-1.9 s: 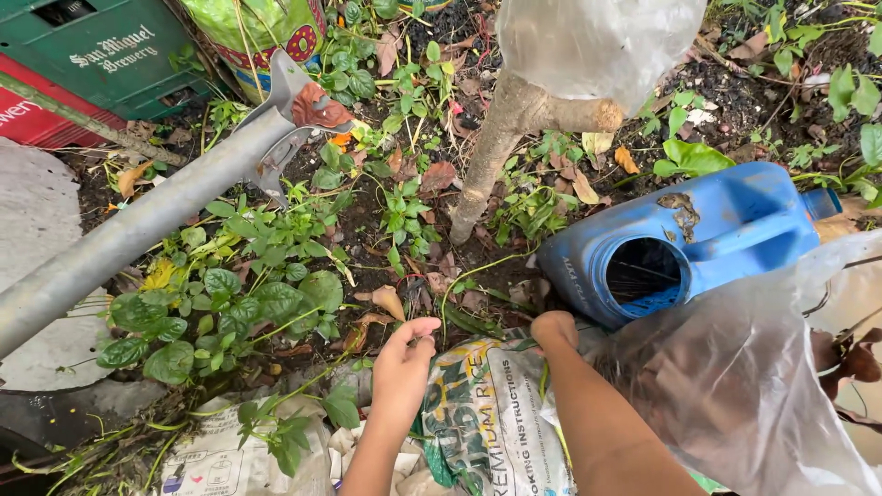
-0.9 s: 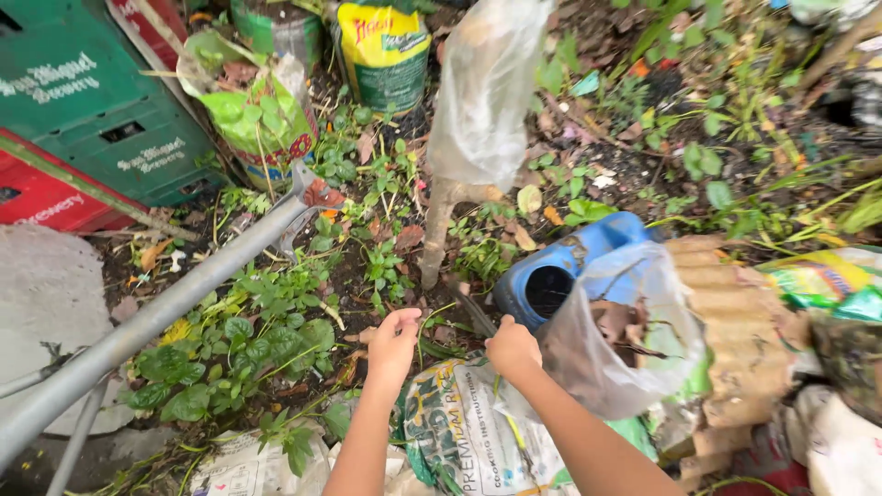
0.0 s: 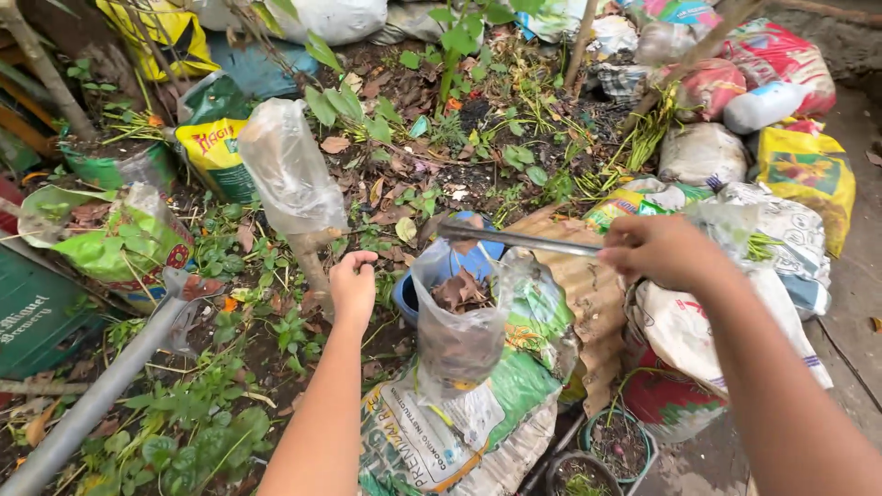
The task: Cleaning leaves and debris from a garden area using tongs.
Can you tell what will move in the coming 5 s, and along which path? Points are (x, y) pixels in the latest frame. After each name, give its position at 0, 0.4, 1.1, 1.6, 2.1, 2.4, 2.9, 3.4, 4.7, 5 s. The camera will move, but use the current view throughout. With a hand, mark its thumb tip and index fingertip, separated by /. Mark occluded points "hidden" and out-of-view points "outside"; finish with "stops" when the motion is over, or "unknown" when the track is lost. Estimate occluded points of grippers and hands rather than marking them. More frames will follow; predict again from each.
metal tongs: (521, 240) (544, 254) (495, 232) (343, 263) (368, 363) (380, 357) (375, 353) (370, 342) (339, 293) (453, 254)
left hand: (367, 266)/(371, 258) (415, 252)/(415, 247) (423, 279)/(416, 260) (333, 320)/(336, 311) (281, 399)/(282, 390) (290, 391)/(291, 381) (300, 411)/(299, 401) (295, 410)/(297, 400) (301, 333)/(303, 324) (328, 290)/(325, 281)
right hand: (599, 258)/(613, 259) (619, 250)/(638, 251) (550, 236)/(567, 217) (401, 281)/(429, 293) (381, 381)/(398, 399) (390, 368)/(400, 376) (395, 355)/(402, 353) (390, 341)/(395, 345) (391, 300)/(404, 293) (521, 262)/(533, 260)

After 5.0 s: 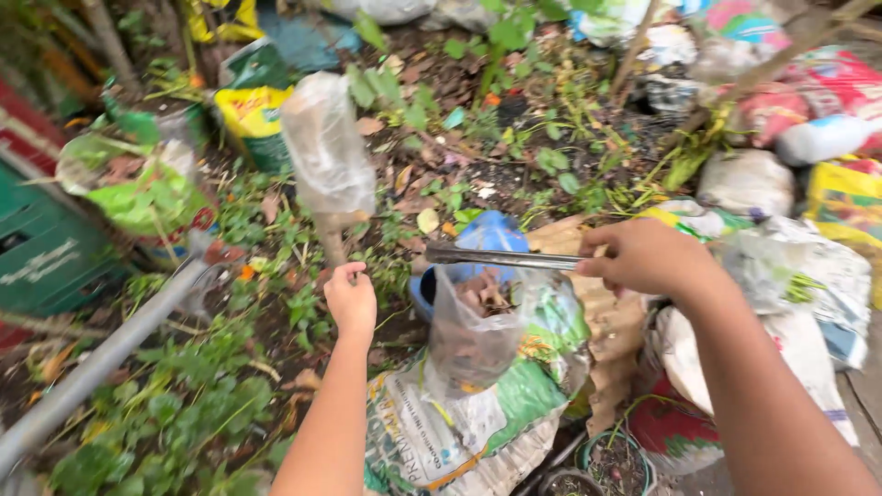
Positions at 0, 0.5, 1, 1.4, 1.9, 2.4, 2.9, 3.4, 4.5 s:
metal tongs: (503, 256) (578, 237) (556, 252) (404, 235) (380, 358) (372, 359) (370, 341) (363, 340) (333, 326)
left hand: (362, 278)/(359, 269) (439, 252)/(442, 243) (433, 264)/(435, 259) (353, 293)/(356, 286) (288, 370)/(291, 363) (295, 385)/(297, 376) (292, 390)/(293, 381) (292, 390)/(294, 381) (284, 376)/(289, 365)
right hand: (578, 272)/(589, 272) (658, 261)/(671, 266) (622, 268)/(630, 248) (472, 263)/(474, 262) (396, 370)/(419, 387) (394, 363)/(402, 359) (389, 338)/(397, 341) (385, 340)/(392, 345) (360, 334)/(371, 334)

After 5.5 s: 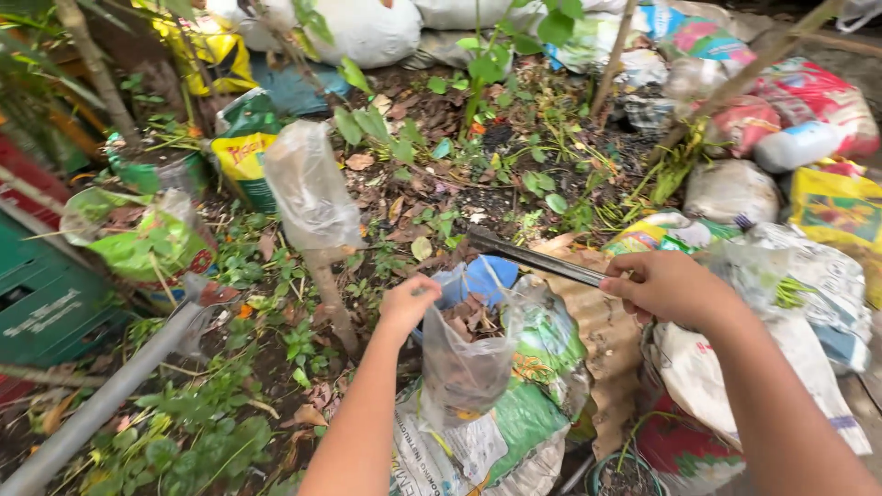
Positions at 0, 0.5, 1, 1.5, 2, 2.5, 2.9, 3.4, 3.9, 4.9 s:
metal tongs: (537, 260) (540, 288) (531, 276) (442, 272) (329, 370) (307, 413) (297, 424) (295, 417) (303, 400) (315, 408)
left hand: (437, 294)/(435, 290) (429, 320)/(416, 293) (430, 325)/(409, 291) (406, 309)/(398, 292) (258, 420)/(250, 408) (238, 466)/(232, 453) (247, 478)/(243, 465) (248, 483)/(243, 471) (250, 488)/(245, 476) (262, 485)/(258, 474)
right hand: (597, 283)/(610, 290) (585, 313)/(594, 296) (587, 299)/(599, 283) (505, 300)/(520, 294) (366, 369)/(393, 360) (340, 406)/(350, 392) (317, 421)/(329, 401) (321, 409)/(326, 398) (322, 397)/(336, 389) (342, 390)/(341, 388)

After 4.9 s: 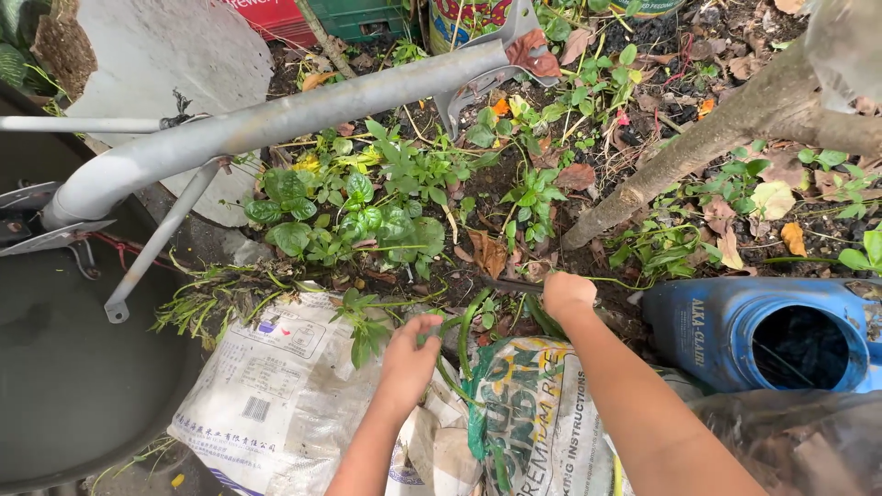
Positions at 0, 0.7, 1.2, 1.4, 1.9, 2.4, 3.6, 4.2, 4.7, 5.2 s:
metal tongs: (513, 284) (512, 278) (513, 272) (513, 274) (534, 315) outside outside outside hidden outside
clear plastic bag of dry leaves: (786, 444) (786, 444) (786, 444) (786, 444) (786, 444) (786, 444) (764, 397) (804, 409) (807, 420) (795, 437)
curled orange-brown dry leaf: (488, 254) (493, 257) (484, 252) (483, 245) (493, 250) (648, 181) outside outside outside hidden
left hand: (434, 339)/(436, 318) (436, 343)/(438, 324) (429, 346)/(432, 327) (428, 344)/(432, 326) (445, 337)/(448, 317) (569, 292)/(573, 258) outside outside outside (627, 312)/(626, 280)
right hand: (556, 297)/(553, 291) (533, 309)/(555, 290) (547, 291)/(547, 286) (551, 289)/(550, 288) (573, 350)/(586, 342) outside unknown

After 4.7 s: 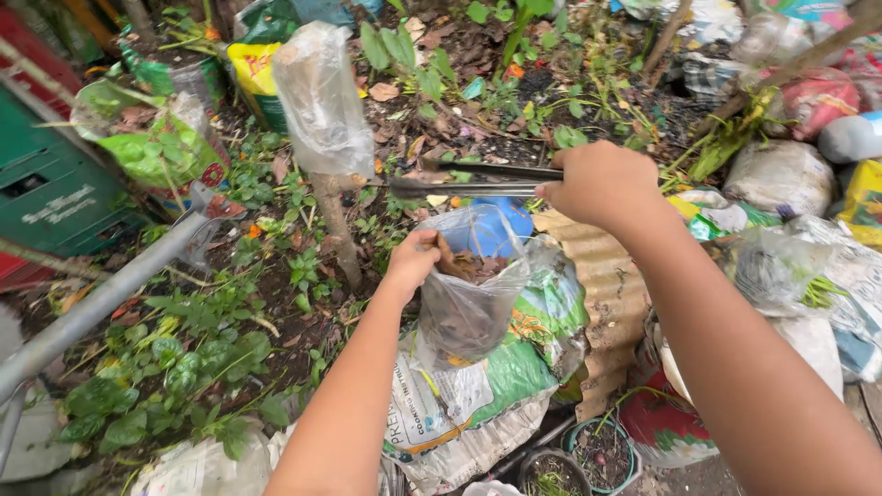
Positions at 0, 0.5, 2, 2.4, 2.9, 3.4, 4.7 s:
metal tongs: (475, 179) (304, 237) (322, 328) (341, 319) (334, 322) (333, 331) (321, 316)
left hand: (438, 255)/(433, 236) (303, 309)/(304, 297) (53, 398)/(29, 364) (62, 394)/(40, 362) (64, 397)/(39, 363) (60, 395)/(34, 361) (54, 398)/(26, 363)
right hand: (536, 194)/(556, 167) (370, 254)/(391, 262) (339, 321)/(366, 319) (368, 311)/(369, 310) (358, 316)/(363, 314) (358, 328)/(362, 329) (344, 311)/(354, 306)

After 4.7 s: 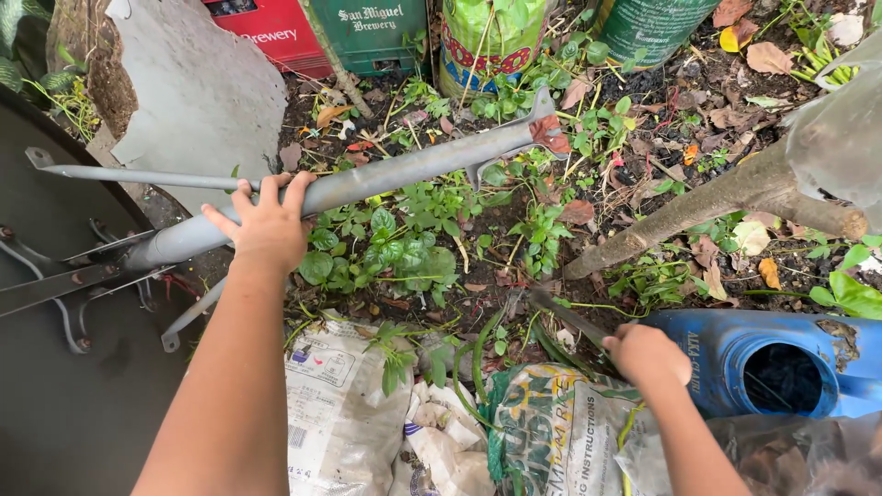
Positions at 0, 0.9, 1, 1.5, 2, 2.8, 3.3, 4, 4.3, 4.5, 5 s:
metal tongs: (568, 317) (562, 303) (561, 302) (566, 299) (568, 308) (586, 343) (827, 469) outside outside outside outside
clear plastic bag of dry leaves: (786, 457) (786, 457) (786, 457) (786, 457) (786, 457) (786, 457) (786, 457) (748, 448) (750, 448) (760, 450) (756, 456)
small brown dry leaf scrap: hidden hidden hidden hidden hidden (566, 290) (744, 353) outside outside hidden hidden
left hand: (309, 231)/(309, 180) (304, 230)/(307, 182) (305, 232)/(307, 183) (303, 234)/(307, 185) (302, 236)/(307, 188) (282, 240)/(290, 182) (502, 314)/(503, 247) outside outside outside outside
right hand: (606, 339)/(616, 338) (586, 314)/(595, 339) (587, 315)/(600, 341) (583, 309)/(602, 314) (594, 313)/(595, 314) (618, 378)/(627, 382) outside outside outside outside unknown

